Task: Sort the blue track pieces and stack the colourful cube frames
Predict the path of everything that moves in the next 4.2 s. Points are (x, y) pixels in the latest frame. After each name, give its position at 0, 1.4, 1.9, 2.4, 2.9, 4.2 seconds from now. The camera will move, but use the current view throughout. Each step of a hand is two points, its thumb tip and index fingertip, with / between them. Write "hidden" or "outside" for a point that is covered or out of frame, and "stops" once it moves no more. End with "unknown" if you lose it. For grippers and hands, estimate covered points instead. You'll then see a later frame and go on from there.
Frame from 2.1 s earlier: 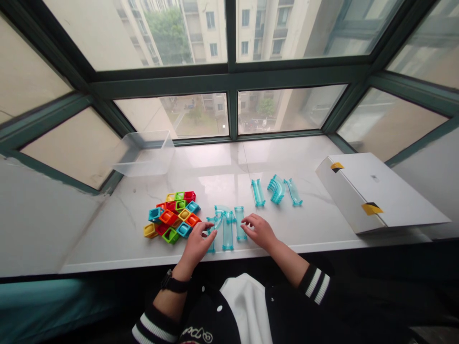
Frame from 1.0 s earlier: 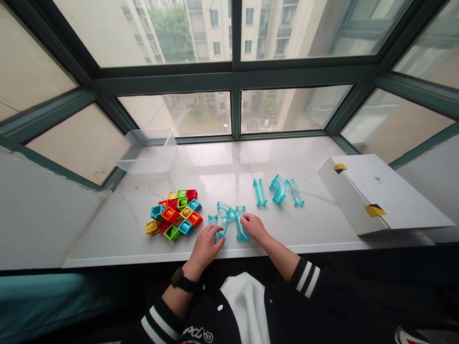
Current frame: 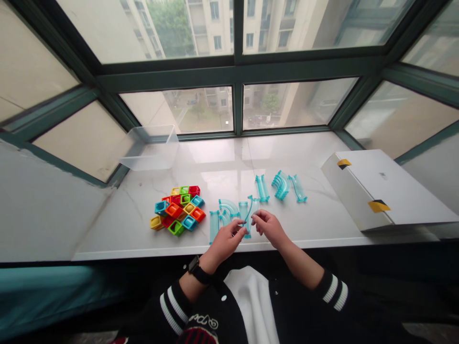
wavy translucent blue track piece: (250, 212) (245, 210) (240, 223) (258, 217) (305, 189) (299, 186)
left hand: (245, 228)/(247, 223) (240, 221)/(246, 220) (243, 223)/(238, 218) (246, 220)/(247, 213) (249, 223)/(245, 226) (247, 226)/(244, 228)
right hand: (252, 215)/(254, 220) (251, 218)/(250, 213) (244, 230)/(244, 219) (263, 231)/(263, 219) (306, 209)/(311, 203) (298, 193)/(303, 191)

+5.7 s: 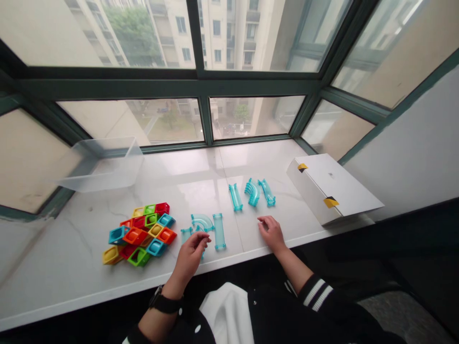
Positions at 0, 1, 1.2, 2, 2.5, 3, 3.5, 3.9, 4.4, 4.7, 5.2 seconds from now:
straight translucent blue track piece: (219, 231) (219, 231) (220, 231) (230, 223) (222, 226) (213, 227) (218, 224) (221, 222) (229, 207) (231, 199) (234, 195)
left hand: (208, 238)/(208, 238) (202, 241)/(204, 241) (202, 242)/(204, 242) (204, 242)/(207, 242) (218, 247)/(220, 246) (220, 246)/(220, 249) (221, 248)/(220, 243) (222, 244)/(221, 240) (232, 226)/(231, 226) (234, 216)/(233, 216) (234, 211)/(234, 209)
right hand: (260, 224)/(258, 221) (227, 246)/(224, 244) (226, 246)/(221, 241) (234, 240)/(228, 228) (233, 233)/(231, 226) (221, 242)/(220, 238) (224, 244)/(222, 238) (228, 241)/(228, 239) (238, 224)/(237, 222) (241, 213)/(240, 212) (241, 207)/(240, 207)

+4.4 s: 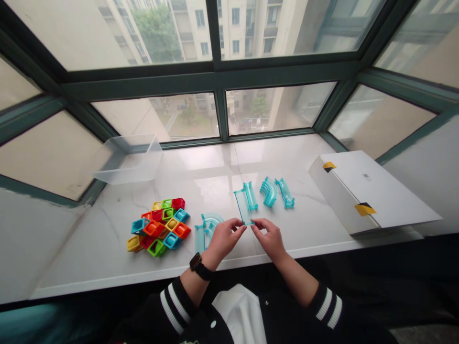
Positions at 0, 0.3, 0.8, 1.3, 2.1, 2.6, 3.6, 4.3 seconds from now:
straight translucent blue track piece: (243, 206) (246, 199) (248, 194) stops
left hand: (245, 227)/(245, 226) (248, 216)/(247, 216) (248, 211)/(248, 209) stops
right hand: (253, 225)/(251, 222) (256, 214)/(254, 213) (256, 207)/(255, 207) (258, 206)/(257, 203) (259, 209)/(257, 202) (259, 211)/(258, 203) stops

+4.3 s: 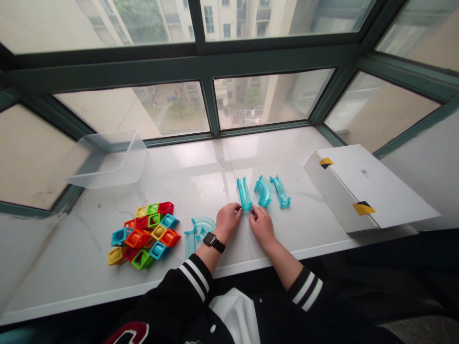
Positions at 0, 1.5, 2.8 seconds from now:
straight translucent blue track piece: (190, 246) (197, 246) (209, 246)
curved translucent blue track piece: (202, 233) (212, 242) (224, 240)
curved translucent blue track piece: (204, 223) (211, 222) (223, 220)
left hand: (240, 210)/(242, 209) (202, 261)/(202, 250) (214, 265)/(214, 246)
right hand: (253, 214)/(249, 205) (251, 224)/(246, 219) (239, 236)/(230, 228)

